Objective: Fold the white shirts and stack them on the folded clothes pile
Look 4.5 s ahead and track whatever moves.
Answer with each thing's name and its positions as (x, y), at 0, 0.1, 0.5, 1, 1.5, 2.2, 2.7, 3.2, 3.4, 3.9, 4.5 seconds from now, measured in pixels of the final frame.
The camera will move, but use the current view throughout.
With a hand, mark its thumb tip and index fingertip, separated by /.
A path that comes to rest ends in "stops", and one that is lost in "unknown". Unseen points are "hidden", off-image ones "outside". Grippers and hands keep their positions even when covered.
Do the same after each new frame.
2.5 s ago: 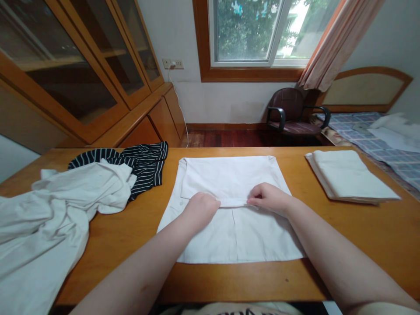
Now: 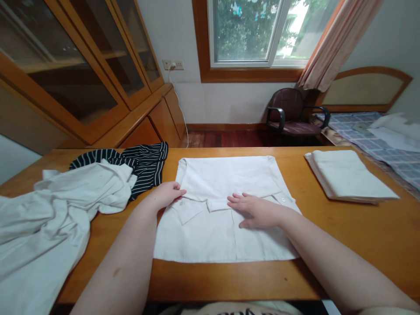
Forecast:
left hand: (186, 192)/(178, 197) (184, 192)/(177, 196) (185, 193)/(180, 194) (187, 193)/(179, 194) (182, 189)/(179, 186) (208, 201)/(200, 178) (208, 191)/(205, 174) (208, 190)/(205, 175) (207, 188)/(203, 174) (238, 171)/(234, 160) (200, 162)/(195, 154)
right hand: (243, 229)/(226, 205) (242, 226)/(226, 206) (242, 228)/(227, 205) (210, 211)/(213, 209) (214, 213)/(212, 214) (232, 189)/(245, 175) (217, 180)/(221, 165) (245, 163)/(254, 154) unknown

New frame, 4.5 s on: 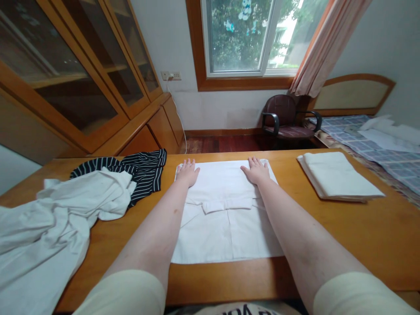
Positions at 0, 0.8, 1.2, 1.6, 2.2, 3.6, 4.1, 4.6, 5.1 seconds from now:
white shirt: (227, 206) (227, 205) (228, 206) (227, 200) (232, 204) (230, 196) (228, 199) stops
left hand: (198, 168)/(193, 160) (186, 167)/(183, 162) (187, 168)/(186, 166) (189, 163)/(188, 161) (191, 195)/(195, 188) (180, 175)/(175, 175) (178, 178)/(181, 181) (186, 186)/(185, 190) (179, 203)/(186, 198)
right hand: (242, 166)/(250, 158) (259, 164)/(267, 156) (258, 167)/(263, 167) (260, 162)/(262, 163) (280, 195)/(275, 191) (279, 173)/(285, 171) (271, 178)/(270, 183) (272, 181)/(270, 179) (283, 192)/(279, 192)

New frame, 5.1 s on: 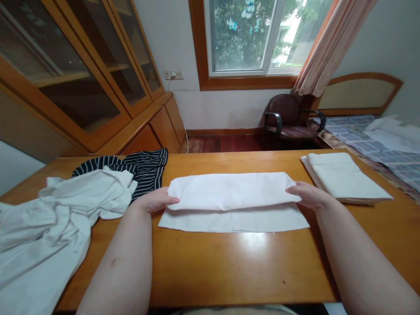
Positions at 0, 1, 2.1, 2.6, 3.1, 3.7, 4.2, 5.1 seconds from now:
white shirt: (232, 199) (232, 186) (234, 191) stops
left hand: (180, 203)/(187, 198) (188, 188)/(189, 188) (179, 209)/(184, 205) (182, 203)/(180, 203) (184, 178)/(180, 169) (183, 180)/(185, 172) (203, 182)/(200, 170) (209, 184)/(202, 172)
right hand: (286, 193)/(282, 193) (280, 181)/(276, 184) (287, 200)/(292, 202) (284, 202)/(292, 201) (281, 176)/(282, 184) (279, 178)/(276, 172) (272, 179)/(275, 168) (256, 188)/(262, 173)

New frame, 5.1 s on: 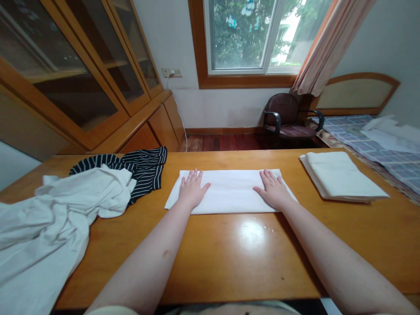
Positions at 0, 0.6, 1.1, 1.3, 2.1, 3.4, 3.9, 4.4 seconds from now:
right hand: (255, 186)/(261, 172) (224, 191)/(228, 172) (227, 183)/(233, 169) (248, 180)/(254, 168) (278, 173)/(281, 179) stops

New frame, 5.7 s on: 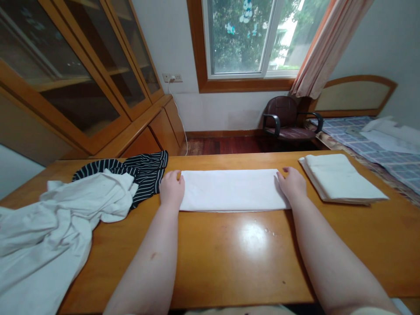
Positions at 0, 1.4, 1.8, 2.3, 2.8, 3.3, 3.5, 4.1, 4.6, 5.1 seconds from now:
white shirt: (231, 190) (232, 190) (236, 190) (245, 191) (245, 193) (244, 193) (244, 194) (244, 194) (246, 195) (242, 191)
left hand: (183, 177)/(182, 172) (183, 189)/(175, 189) (199, 179)/(198, 182) (217, 182)/(212, 182) (233, 200)/(231, 199) (234, 224)/(247, 210) (215, 185)/(220, 183) (212, 187)/(214, 181) (218, 196)/(213, 195) (215, 196)/(208, 194)
right hand: (277, 173)/(281, 170) (248, 185)/(254, 172) (236, 204)/(232, 186) (236, 206)/(230, 189) (241, 185)/(233, 184) (237, 195)/(240, 189) (238, 196)/(241, 191) (243, 195)/(241, 196) (249, 201)/(263, 207) (249, 191)/(254, 193)

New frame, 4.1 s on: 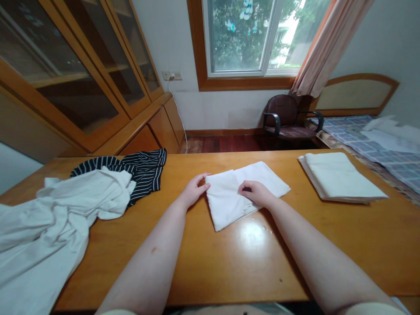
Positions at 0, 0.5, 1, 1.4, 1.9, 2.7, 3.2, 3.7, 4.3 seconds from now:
left hand: (211, 185)/(212, 179) (216, 194)/(211, 192) (213, 194)/(206, 191) (215, 191)/(217, 181) (215, 191)/(219, 180) (215, 191)/(219, 181) (215, 191)/(219, 181) (216, 189)/(216, 182) (225, 197)/(232, 189)
right hand: (241, 193)/(239, 194) (247, 199)/(261, 205) (248, 190)/(252, 192) (254, 188)/(258, 190) (262, 202)/(259, 198) (259, 199)/(260, 198) (254, 195)/(261, 198) (258, 199)/(261, 196) (253, 191)/(261, 193)

